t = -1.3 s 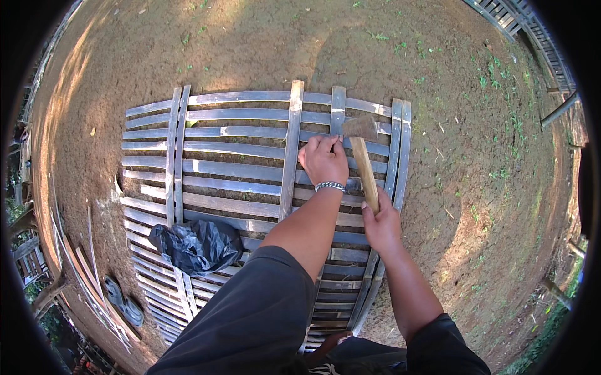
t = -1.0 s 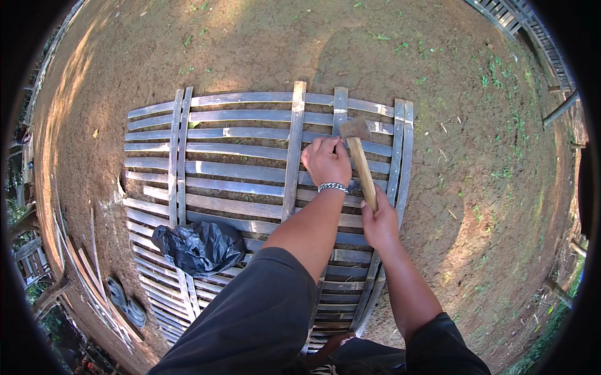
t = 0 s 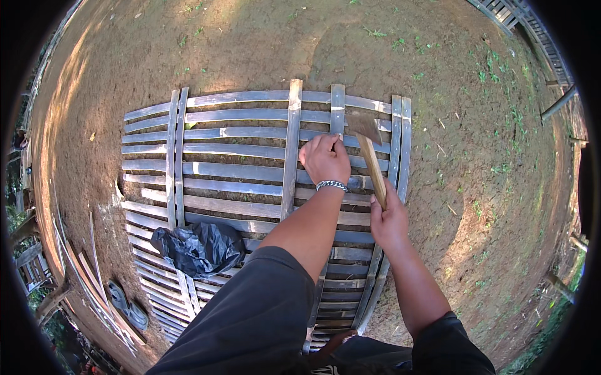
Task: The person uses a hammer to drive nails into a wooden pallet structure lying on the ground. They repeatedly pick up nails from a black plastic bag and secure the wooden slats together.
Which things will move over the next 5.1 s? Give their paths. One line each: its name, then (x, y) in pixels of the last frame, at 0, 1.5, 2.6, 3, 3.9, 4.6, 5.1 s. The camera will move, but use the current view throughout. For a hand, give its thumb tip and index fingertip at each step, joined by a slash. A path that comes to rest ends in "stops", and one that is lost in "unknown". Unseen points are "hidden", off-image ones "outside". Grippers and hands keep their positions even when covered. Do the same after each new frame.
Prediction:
wooden-handled hatchet hammer: (370, 157) (382, 156) (357, 156) (355, 155) (398, 148) (371, 154) (422, 163)
left hand: (337, 140)/(338, 141) (340, 140)/(339, 140) (328, 158)/(310, 140) unknown

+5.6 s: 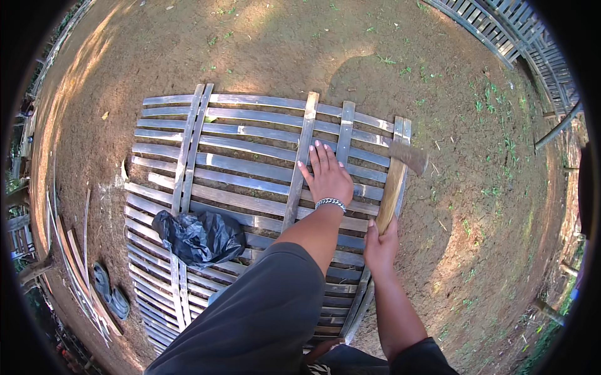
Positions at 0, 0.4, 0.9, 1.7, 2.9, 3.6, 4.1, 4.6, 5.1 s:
wooden-handled hatchet hammer: (396, 178) (372, 242) (366, 242) (362, 243) (363, 244) (362, 244) (364, 247) (348, 205) (330, 163)
small metal nail: hidden hidden hidden hidden hidden (272, 178) (304, 139) (305, 141) (309, 142)
left hand: (339, 165)/(324, 146) (326, 216)/(326, 198) (205, 235)/(200, 227) (199, 231)/(198, 224) (190, 233)/(192, 225) (274, 180)/(271, 175) (305, 141)/(302, 142) (306, 143)/(304, 145) (306, 147)/(307, 146)
right hand: (372, 221)/(382, 210) (344, 270)/(351, 266) (339, 264)/(346, 266) (335, 266)/(341, 266) (337, 266)/(344, 266) (337, 267)/(345, 267) (336, 272)/(345, 270) (343, 248)/(350, 237) (342, 207)/(347, 187)

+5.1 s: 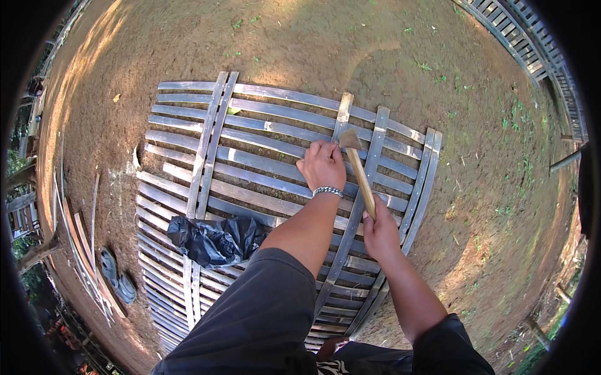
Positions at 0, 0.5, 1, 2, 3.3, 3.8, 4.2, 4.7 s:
wooden-handled hatchet hammer: (358, 169) (363, 166) (360, 163) (374, 163) (373, 191) (360, 163) (364, 168) (419, 179)
left hand: (335, 148)/(335, 148) (336, 149)/(336, 147) (336, 148)/(336, 148) (338, 147)/(337, 148) (319, 160)/(295, 145) unknown
right hand: (366, 215)/(373, 195) (367, 211)/(373, 189) (370, 208)/(374, 185) (371, 207)/(376, 184) (372, 234)/(382, 212) (369, 204)/(376, 183) (369, 207)/(375, 187) (374, 208)/(383, 191)

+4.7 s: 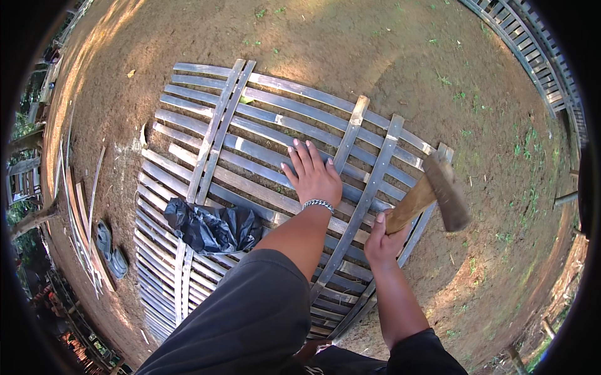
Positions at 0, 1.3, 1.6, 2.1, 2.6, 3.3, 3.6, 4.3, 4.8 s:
wooden-handled hatchet hammer: (423, 195) (362, 249) (362, 247) stops
right hand: (374, 217)/(385, 201) (332, 270)/(340, 267) (332, 270)/(339, 271) stops

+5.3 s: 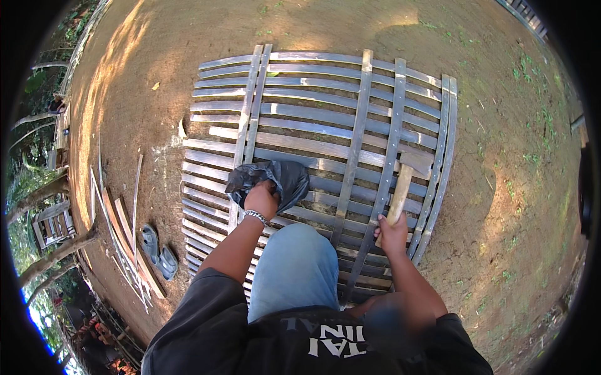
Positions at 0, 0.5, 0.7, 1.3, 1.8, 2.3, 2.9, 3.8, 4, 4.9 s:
wooden-handled hatchet hammer: (404, 183) (402, 184) (402, 183) (403, 185) (404, 191) (394, 177) (393, 142) (388, 128) (393, 119) (398, 119)
small metal nail: hidden hidden (256, 195) (311, 148) (363, 110) stops
left hand: (274, 194)/(271, 189) (258, 192)/(255, 185) (257, 194)/(255, 193) (313, 151)/(309, 146) (363, 111)/(359, 111) (362, 114)/(359, 112) (363, 113)/(361, 113) stops
right hand: (379, 215)/(387, 215) (379, 216)/(386, 217) (378, 215)/(386, 216) (378, 216)/(387, 219) (379, 223)/(386, 222) (388, 217)/(395, 212) (399, 183)/(404, 170) (398, 160)/(401, 142) (399, 158)/(402, 140) (405, 160)/(409, 140)

